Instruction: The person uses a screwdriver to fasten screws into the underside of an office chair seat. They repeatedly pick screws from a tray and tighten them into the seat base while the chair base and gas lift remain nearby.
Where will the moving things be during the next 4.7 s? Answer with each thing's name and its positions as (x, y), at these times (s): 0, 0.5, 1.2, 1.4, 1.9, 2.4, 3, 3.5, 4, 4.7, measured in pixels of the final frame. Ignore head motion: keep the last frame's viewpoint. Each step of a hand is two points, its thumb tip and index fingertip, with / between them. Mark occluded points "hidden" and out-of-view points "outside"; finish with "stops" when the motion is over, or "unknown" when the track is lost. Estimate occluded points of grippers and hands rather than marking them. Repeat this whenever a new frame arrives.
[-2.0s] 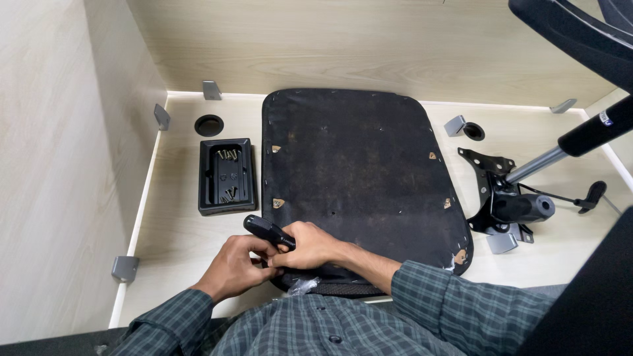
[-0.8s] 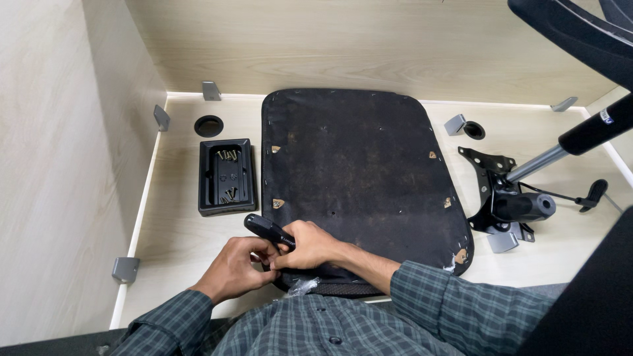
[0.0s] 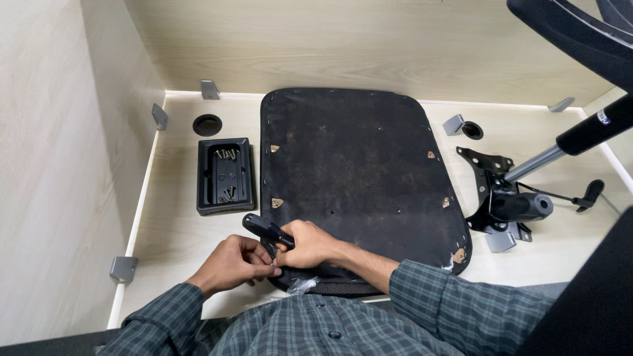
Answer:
black-handled screwdriver: (272, 231) (272, 232) (271, 235) (272, 233) (271, 232) (269, 234) (270, 233) (285, 195) (280, 212) (255, 242)
left hand: (276, 273)/(267, 269) (269, 265)/(272, 268) (268, 261)/(272, 269) (272, 273)/(271, 272) (272, 276)/(264, 271) (270, 277)/(269, 270) (276, 277)/(273, 270) stops
right hand: (280, 264)/(292, 253) (283, 262)/(291, 256) (276, 272)/(286, 261) (285, 260)/(290, 258) (279, 266)/(289, 256) (277, 267)/(289, 256) (276, 268)/(285, 259) (277, 213)/(277, 219) (264, 230)/(268, 236) (250, 268)/(252, 254)

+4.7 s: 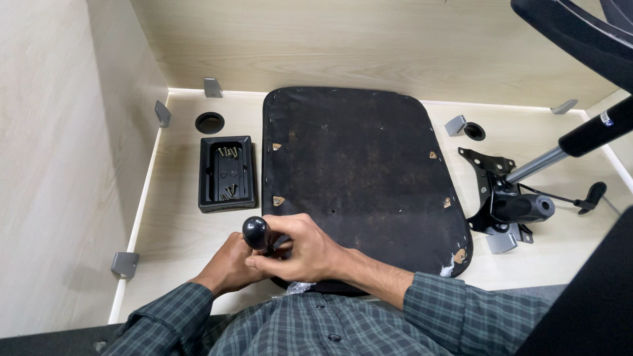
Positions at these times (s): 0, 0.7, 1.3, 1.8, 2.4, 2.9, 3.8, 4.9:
black-handled screwdriver: (258, 237) (255, 225) (251, 229) (238, 239) (246, 246) (243, 240) (249, 235) (272, 227)
left hand: (277, 270)/(274, 259) (272, 269)/(275, 252) (274, 269)/(278, 237) (277, 269)/(275, 254) (274, 274)/(270, 265) (278, 272)/(271, 258) (278, 273)/(277, 248) (279, 268)/(275, 260)
right hand: (253, 262)/(255, 249) (262, 253)/(262, 244) (258, 252)/(256, 243) (254, 263)/(244, 245) (250, 268)/(250, 253) (250, 266)/(249, 250) (241, 258)/(249, 240) (278, 259)/(292, 249)

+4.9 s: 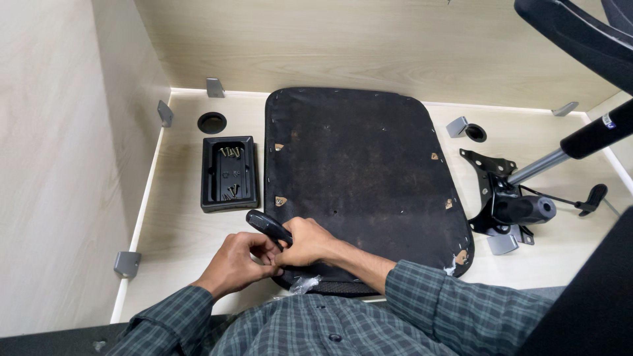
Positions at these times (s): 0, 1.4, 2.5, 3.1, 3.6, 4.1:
black-handled screwdriver: (272, 228) (271, 229) (278, 226) (281, 198) (281, 221) (264, 228)
right hand: (278, 261)/(292, 251) (277, 265)/(288, 253) (280, 257)/(295, 250) (263, 217)/(269, 216) (258, 242)/(274, 239) (248, 249)/(262, 248)

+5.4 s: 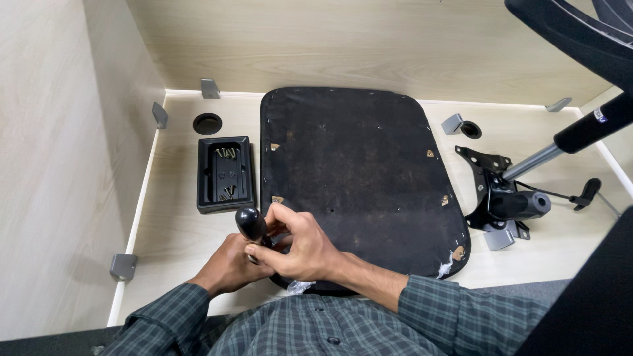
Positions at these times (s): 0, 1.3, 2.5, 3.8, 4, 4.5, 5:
black-handled screwdriver: (253, 228) (265, 205) (275, 233) (273, 210) (267, 223) (276, 213) (266, 220)
left hand: (274, 268)/(280, 240) (280, 271)/(269, 268) (273, 275)/(270, 258) (274, 270)/(275, 263) (271, 269)/(274, 262) stops
right hand: (250, 249)/(262, 236) (262, 221)/(269, 222) (280, 264)/(283, 254) (258, 225)/(274, 235) (253, 241)/(265, 250) (256, 228)/(272, 239) (248, 238)/(264, 247)

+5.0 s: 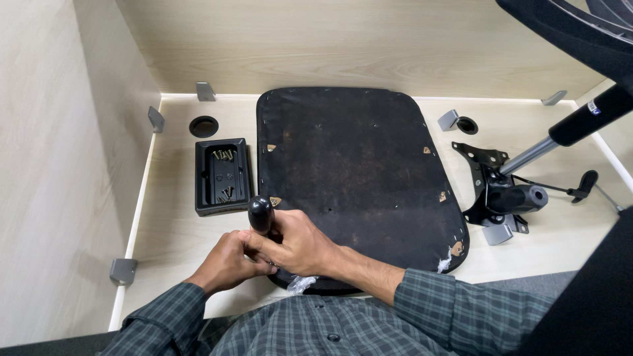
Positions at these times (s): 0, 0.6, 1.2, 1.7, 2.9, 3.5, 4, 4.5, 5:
black-handled screwdriver: (262, 220) (242, 232) (241, 241) (245, 244) (251, 234) (252, 246) (250, 236) (251, 250) (247, 235)
left hand: (272, 271)/(269, 264) (277, 271)/(269, 248) (267, 268)/(264, 252) (274, 268)/(268, 251) (271, 264)/(266, 249) (265, 262)/(260, 260) (269, 271)/(267, 252) (264, 259)/(258, 256) (271, 261)/(266, 248)
right hand: (245, 238)/(262, 247) (243, 259)/(249, 240) (241, 263)/(250, 246) (239, 269)/(253, 248) (244, 263)/(247, 241) (243, 272)/(254, 251) (243, 261)/(260, 241) (240, 272)/(260, 252) (244, 259)/(262, 242)

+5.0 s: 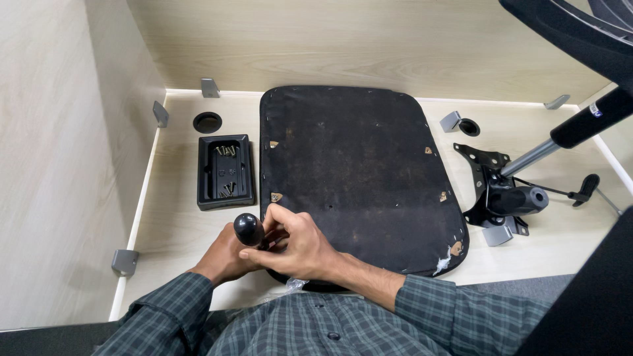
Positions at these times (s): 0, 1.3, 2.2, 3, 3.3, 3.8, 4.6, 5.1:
black-handled screwdriver: (250, 231) (274, 225) (279, 227) (290, 199) (286, 206) (271, 217) (257, 243) (253, 240)
left hand: (272, 259)/(267, 246) (272, 267)/(268, 258) (270, 265)/(274, 256) (268, 259)/(275, 251) (271, 267)/(268, 256) (269, 263)/(266, 253) (271, 267)/(268, 257) (272, 268)/(265, 259)
right hand: (247, 255)/(264, 238) (282, 252)/(288, 249) (285, 257)/(298, 249) (270, 211)/(277, 221) (265, 220)/(275, 231) (254, 234)/(263, 241) (253, 267)/(267, 255) (255, 262)/(260, 253)

